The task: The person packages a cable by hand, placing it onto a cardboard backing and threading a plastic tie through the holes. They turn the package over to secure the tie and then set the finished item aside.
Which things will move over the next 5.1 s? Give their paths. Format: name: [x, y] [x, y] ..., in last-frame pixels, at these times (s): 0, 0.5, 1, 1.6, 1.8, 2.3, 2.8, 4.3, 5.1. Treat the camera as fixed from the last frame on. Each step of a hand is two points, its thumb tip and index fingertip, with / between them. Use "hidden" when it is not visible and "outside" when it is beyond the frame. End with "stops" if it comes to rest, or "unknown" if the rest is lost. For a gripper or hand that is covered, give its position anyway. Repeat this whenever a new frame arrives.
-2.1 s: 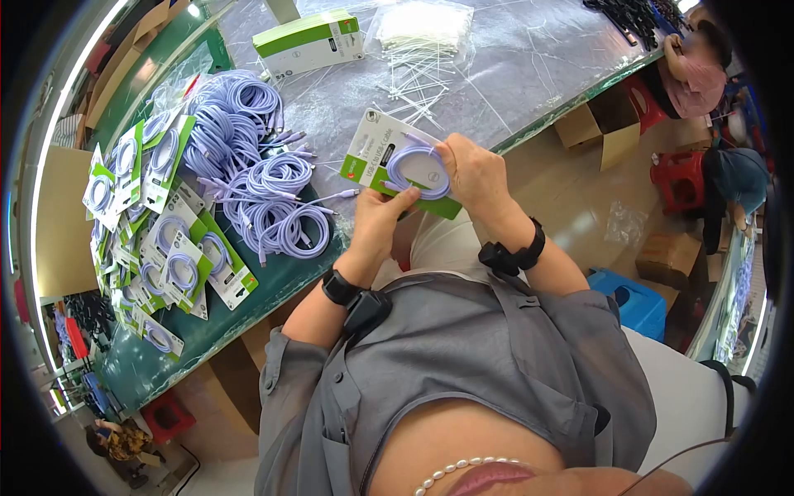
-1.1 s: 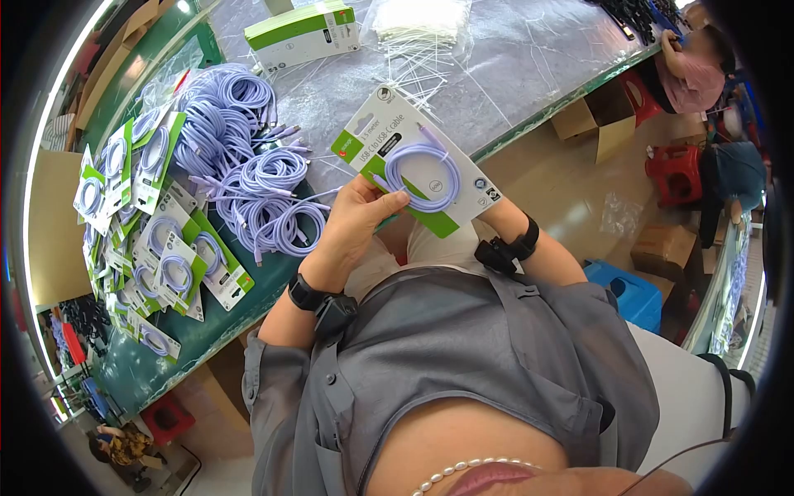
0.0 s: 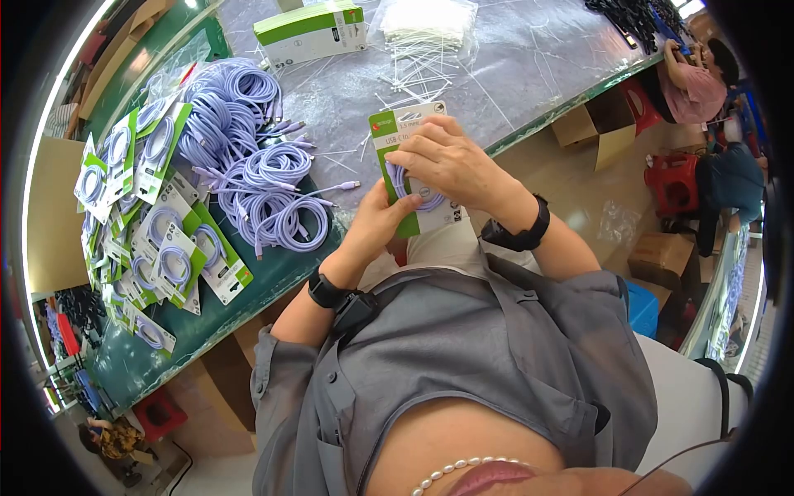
green and white backing card: [417, 167] [405, 158] [391, 137] [390, 133] [385, 136] [400, 147] [397, 146] [295, 184] [376, 108]
coiled purple cable: [414, 181] [407, 170] [404, 155] [400, 150] [393, 151] [406, 162] [401, 159] [303, 195] [379, 119]
white zip tie: hidden hidden hidden hidden hidden hidden hidden [455, 142] [461, 122]
left hand: [417, 196]/[415, 175] [404, 185]/[402, 166] [408, 184]/[397, 156] [398, 165]/[394, 151] [393, 165]/[389, 152] [408, 178]/[406, 162] [399, 173]/[398, 155] [307, 217]/[307, 191] [378, 142]/[387, 121]
right hand: [414, 175]/[396, 159] [423, 162]/[414, 136] [418, 164]/[426, 146] [415, 166]/[419, 142] [427, 147]/[440, 120] [436, 147]/[436, 142] [438, 150]/[432, 142] [454, 142]/[465, 130] [472, 131]/[483, 129]

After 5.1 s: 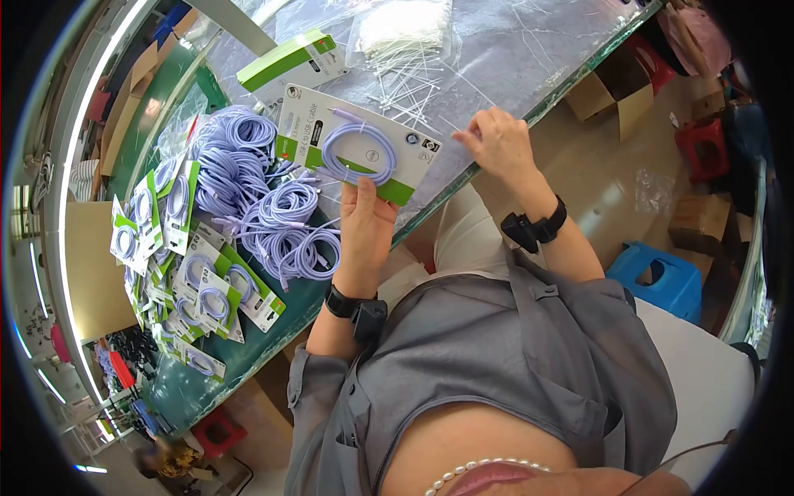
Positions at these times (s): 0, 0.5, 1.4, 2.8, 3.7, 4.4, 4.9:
green and white backing card: [354, 143] [368, 155] [364, 146] [390, 152] [345, 145] [395, 200] [473, 233]
coiled purple cable: [359, 153] [359, 145] hidden [384, 158] [364, 152] [409, 192] hidden
white zip tie: [454, 128] [419, 173] [401, 179] [364, 169] [397, 190] [361, 195] hidden
left hand: [362, 176]/[368, 152] [348, 172]/[371, 164] [364, 183]/[372, 172] [374, 183]/[409, 168] [377, 180]/[369, 156] [395, 197]/[379, 174] [421, 222]/[414, 205]
right hand: [467, 135]/[478, 131] [448, 171]/[448, 163] [427, 182]/[429, 172] [431, 173]/[428, 163] [421, 196]/[413, 189] [424, 194]/[427, 191] unknown

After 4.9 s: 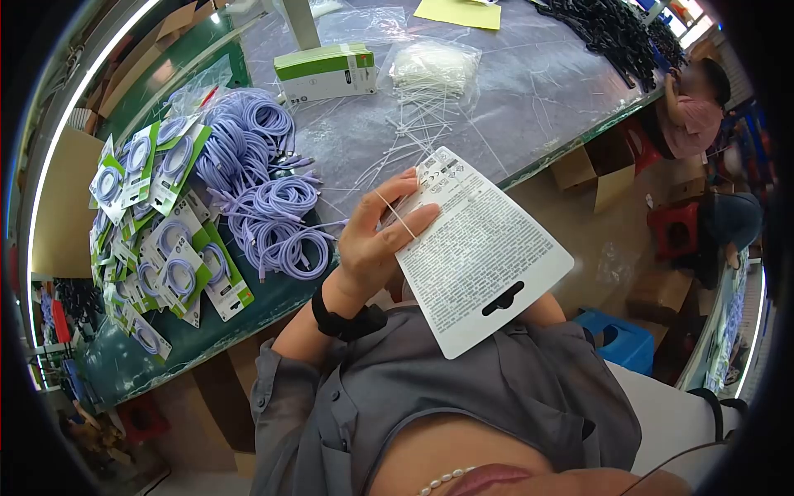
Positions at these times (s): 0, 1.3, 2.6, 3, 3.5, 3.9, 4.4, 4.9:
green and white backing card: [478, 248] [476, 278] [441, 190] [463, 241] [468, 245] [473, 241] [375, 162] [376, 168]
white zip tie: hidden [391, 240] [369, 183] [388, 234] [396, 238] [404, 234] [404, 224] [401, 217]
left hand: [431, 232]/[437, 212] [432, 251]/[442, 236] [401, 208]/[406, 178] [413, 235]/[421, 213] [412, 239]/[426, 223] [414, 239]/[427, 221] [381, 217]/[383, 186] [380, 210]/[384, 185]

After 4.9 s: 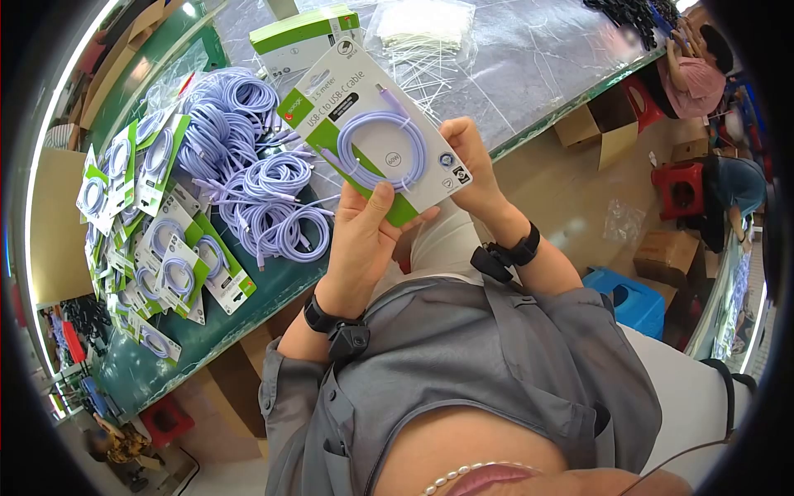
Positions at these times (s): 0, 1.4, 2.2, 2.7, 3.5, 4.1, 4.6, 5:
green and white backing card: [372, 134] [373, 147] [366, 160] [362, 125] [321, 138] [329, 141] [103, 175] [102, 172]
coiled purple cable: [380, 151] [372, 163] [363, 170] [368, 143] [333, 156] [336, 159] [102, 171] [102, 168]
coiled purple cable: hidden hidden hidden hidden [266, 180] [266, 180] [276, 178] [274, 158]
left hand: [380, 181]/[382, 153] [388, 198]/[386, 167] [387, 204]/[392, 179] [377, 172]/[375, 139] [326, 193]/[319, 170] [323, 195]/[316, 172] [106, 195]/[120, 170] [217, 192]/[237, 176]
right hand: [422, 164]/[434, 138] [433, 179]/[420, 158] [419, 204]/[411, 168] [415, 154]/[403, 136] [334, 148]/[337, 137] [343, 133]/[346, 136] [302, 183]/[295, 173] [310, 168]/[294, 162]

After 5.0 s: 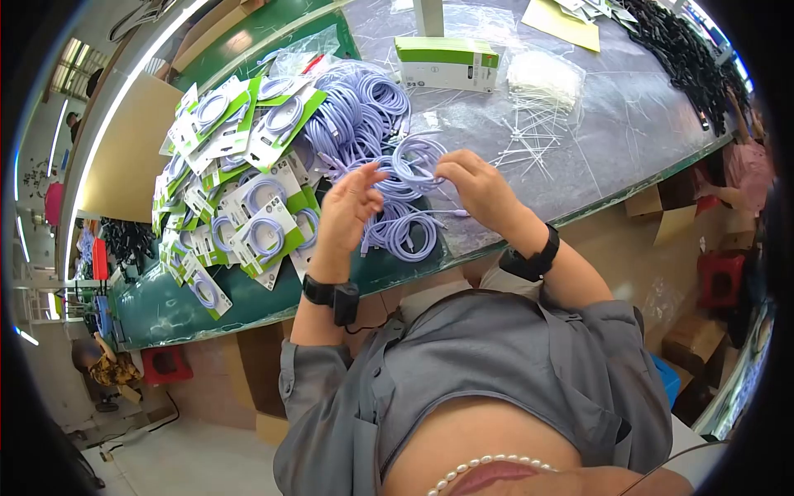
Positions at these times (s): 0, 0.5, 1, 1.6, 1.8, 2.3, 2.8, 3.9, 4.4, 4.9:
coiled purple cable: [418, 161] [453, 157] [468, 174] [469, 183] [471, 184] [477, 192] [480, 179] [510, 136] [515, 116] [490, 142]
green and white backing card: hidden hidden hidden hidden hidden hidden hidden [470, 67] [515, 118] [488, 148]
left hand: [354, 172]/[373, 165] [435, 166]/[445, 167] [433, 177]/[460, 189] [436, 180]/[462, 198] [438, 183]/[464, 202] [438, 186]/[463, 208] [467, 173]/[477, 190] [443, 38]/[436, 35] [472, 101]/[474, 88] [488, 158]/[479, 137]
right hand: [451, 181]/[441, 171] [479, 200]/[472, 190] [499, 188]/[489, 184] [502, 193]/[501, 194] [503, 194]/[502, 196] [516, 198]/[504, 194] [501, 188]/[489, 177] [529, 151]/[516, 140] [531, 141]/[520, 130] [545, 173]/[542, 156]

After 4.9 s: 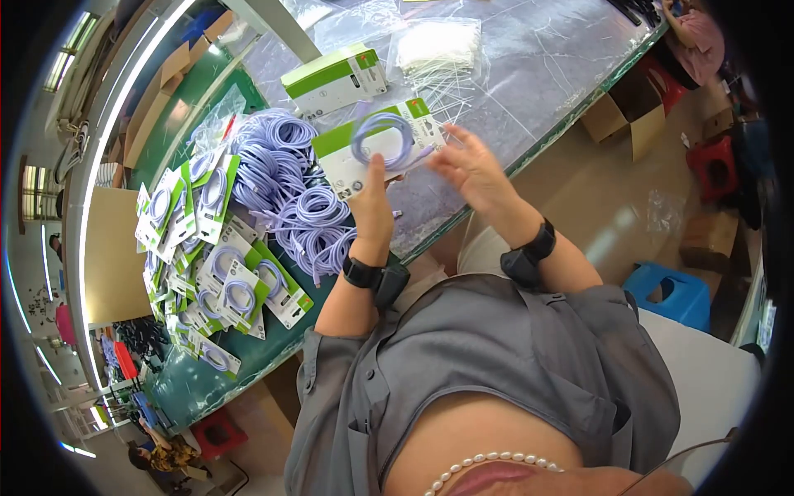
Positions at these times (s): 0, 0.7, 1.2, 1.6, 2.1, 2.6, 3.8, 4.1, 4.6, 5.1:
coiled purple cable: [383, 140] [393, 162] [386, 194] [370, 195] [362, 171] [358, 143] [338, 146] [340, 141] [328, 144] [325, 143]
green and white backing card: [378, 149] [400, 170] [389, 200] [383, 199] [376, 177] [382, 144] [363, 145] [369, 131] [352, 126] [353, 134]
white zip tie: hidden hidden hidden [438, 133] [447, 125] [424, 157] [458, 142] [385, 170] [370, 172] [375, 170]
left hand: [381, 158]/[367, 141] [395, 185]/[398, 167] [389, 209]/[384, 194] [375, 209]/[364, 194] [368, 188]/[360, 169] [356, 157]/[362, 144] [332, 162]/[343, 149] [333, 157]/[351, 148] [323, 160]/[340, 153] [315, 164]/[341, 148]
right hand: [444, 146]/[440, 129] [426, 183]/[416, 175] [415, 214]/[406, 200] [449, 130]/[455, 124] [457, 125]/[453, 119] [445, 154]/[436, 154] [474, 139]/[473, 134] [437, 157]/[434, 125] [402, 171]/[397, 166] [396, 168]/[394, 162]

